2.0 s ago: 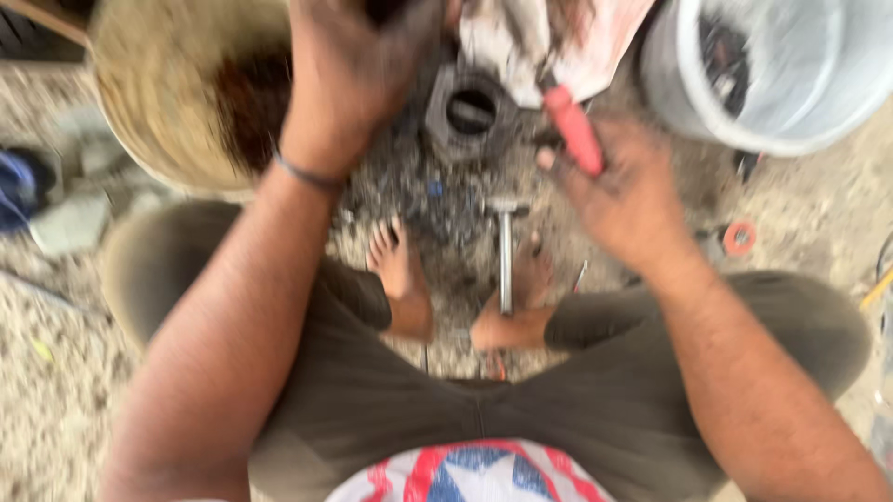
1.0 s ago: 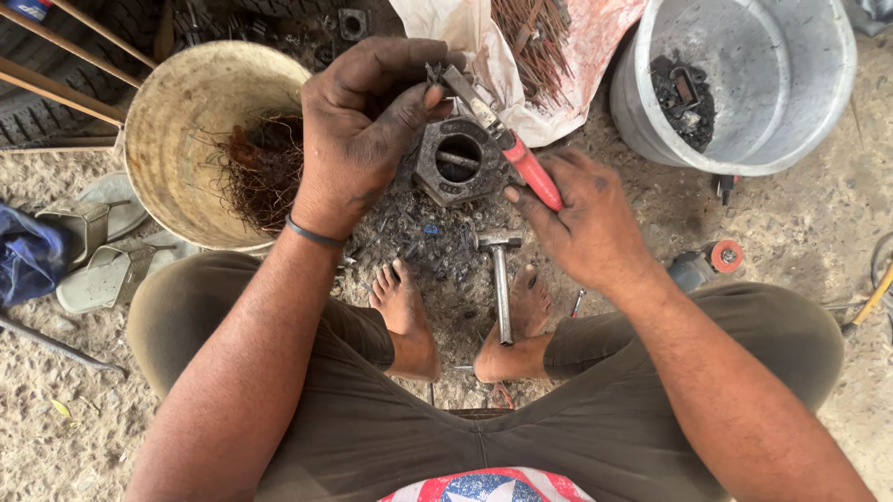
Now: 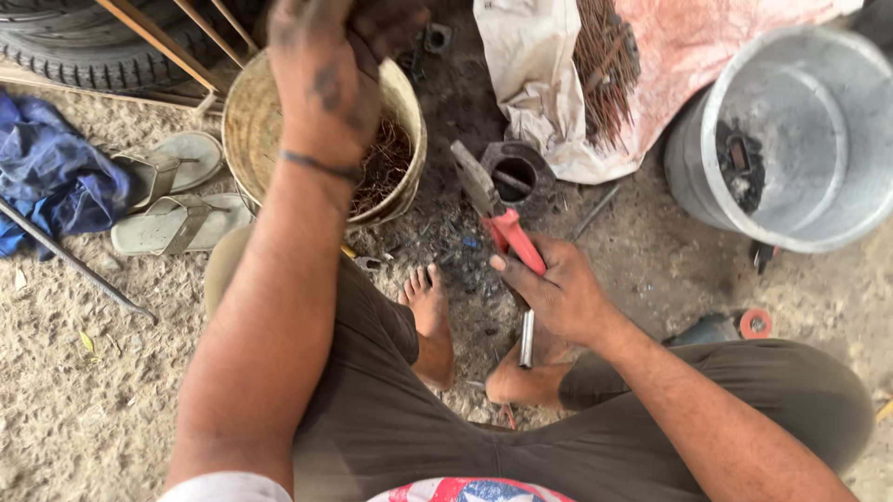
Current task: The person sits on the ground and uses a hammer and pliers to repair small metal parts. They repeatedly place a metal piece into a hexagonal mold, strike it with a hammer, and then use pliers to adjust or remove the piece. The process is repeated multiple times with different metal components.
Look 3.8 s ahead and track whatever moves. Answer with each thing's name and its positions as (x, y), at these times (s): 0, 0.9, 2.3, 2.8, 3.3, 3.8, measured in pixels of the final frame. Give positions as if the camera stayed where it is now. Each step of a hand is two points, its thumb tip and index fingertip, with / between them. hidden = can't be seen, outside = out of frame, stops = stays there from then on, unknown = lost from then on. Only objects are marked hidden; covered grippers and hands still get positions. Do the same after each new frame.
red-handled pliers: (502, 219) (540, 129) (526, 144) (504, 180) (474, 198) (556, 143)
small dark metal part: (496, 61) (447, 34) (455, 55) (389, 28) (391, 39) (435, 41)
left hand: outside (419, 22)/outside (443, 50)/(455, 30) (362, 11)/outside (363, 22)/outside (409, 23)/(423, 12)
right hand: (496, 259)/(506, 261) (534, 189)/(546, 139) (515, 186)/(531, 163) (509, 219)/(522, 208) (504, 234)/(495, 203) (530, 200)/(542, 151)

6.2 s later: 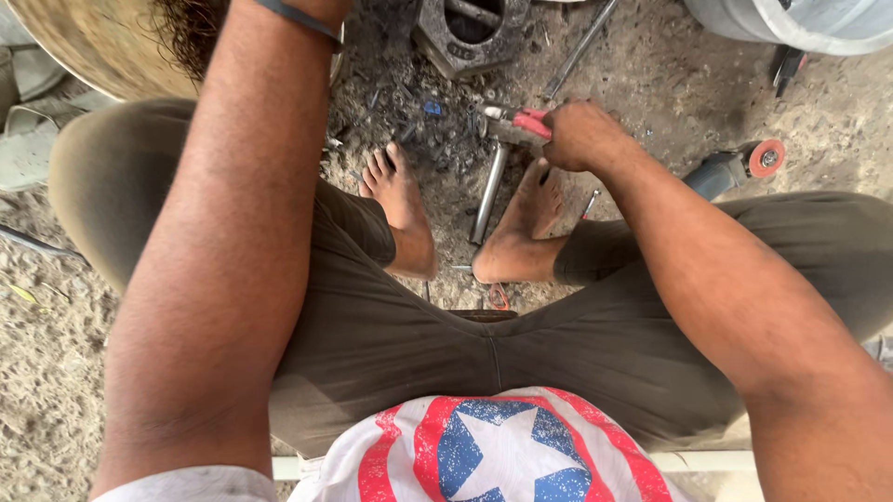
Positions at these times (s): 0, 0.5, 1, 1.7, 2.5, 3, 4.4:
red-handled pliers: (527, 121) (551, 93) (551, 93) hidden hidden hidden hidden
right hand: (547, 155)/(548, 133) (445, 151)/(447, 137) (526, 20)/outside outside outside outside outside

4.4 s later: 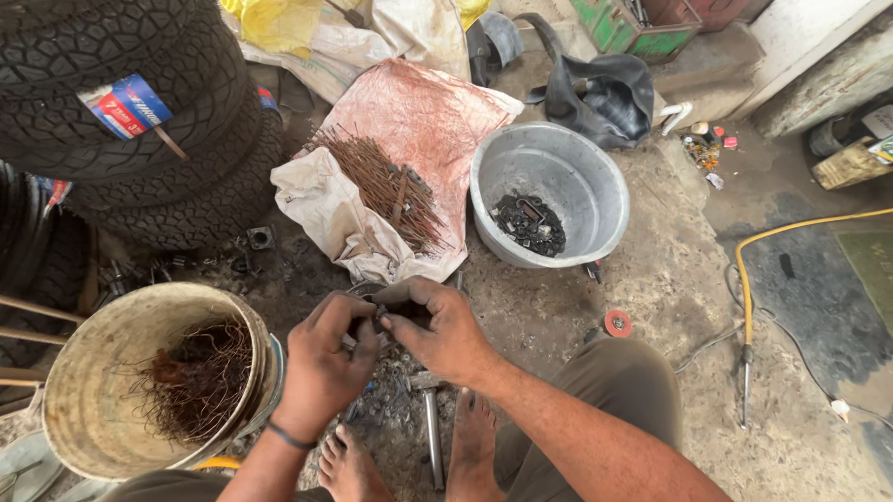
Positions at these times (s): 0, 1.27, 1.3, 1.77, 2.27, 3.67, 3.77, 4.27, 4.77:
small dark metal part: (378, 315) (382, 314) (382, 314) (384, 320) (386, 317) hidden hidden (425, 291) (395, 303)
left hand: (374, 324)/(369, 314) (374, 325)/(374, 308) (375, 325)/(374, 309) (379, 331)/(377, 315) (377, 326)/(373, 314) (434, 300)/(429, 294) (437, 301)/(432, 298) (417, 317)/(413, 313) (390, 311)/(386, 303)

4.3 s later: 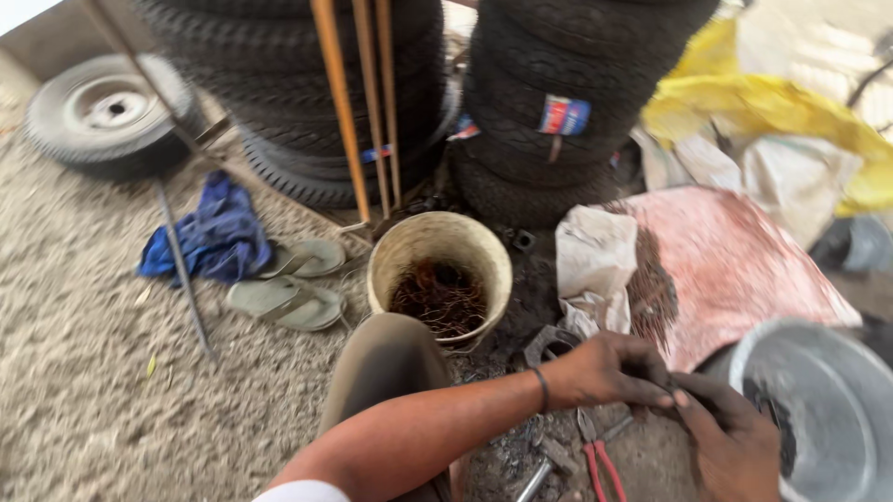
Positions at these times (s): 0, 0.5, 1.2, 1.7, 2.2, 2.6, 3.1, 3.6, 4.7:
small dark metal part: (671, 389) (651, 374) (629, 377) (633, 375) (643, 372) (650, 370) (628, 374) (625, 362) (630, 371)
left hand: (666, 402)/(660, 395) (648, 377)/(648, 368) (627, 377)/(633, 370) (617, 382)/(625, 372) (599, 342)/(607, 332) (472, 247)/(469, 221) (618, 376)/(626, 361) (607, 359)/(609, 354) (625, 372)/(620, 361)
right hand: (685, 399)/(681, 384) (649, 387)/(654, 373) (626, 385)/(632, 375) (629, 388)/(634, 372) (641, 387)/(645, 371) (648, 383)/(652, 369) (632, 385)/(637, 367) (624, 381)/(644, 371) (623, 382)/(631, 383)

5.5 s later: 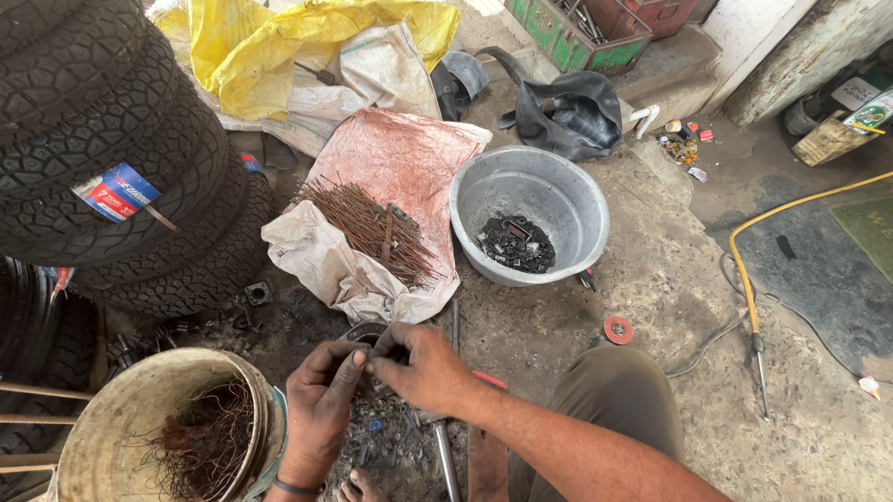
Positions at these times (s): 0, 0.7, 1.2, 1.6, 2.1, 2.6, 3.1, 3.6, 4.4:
left hand: (362, 357)/(369, 352) (266, 326)/(260, 326) (365, 425)/(367, 411) (319, 361)/(318, 356) (305, 358)/(305, 354) (320, 349)/(304, 331) (330, 393)/(316, 369) (360, 413)/(352, 387) (382, 425)/(373, 386)
right hand: (372, 367)/(382, 364) (371, 372)/(384, 353) (441, 454)/(397, 425) (433, 291)/(424, 266) (409, 344)/(424, 321) (413, 348)/(421, 320) (541, 249)/(559, 236) unknown

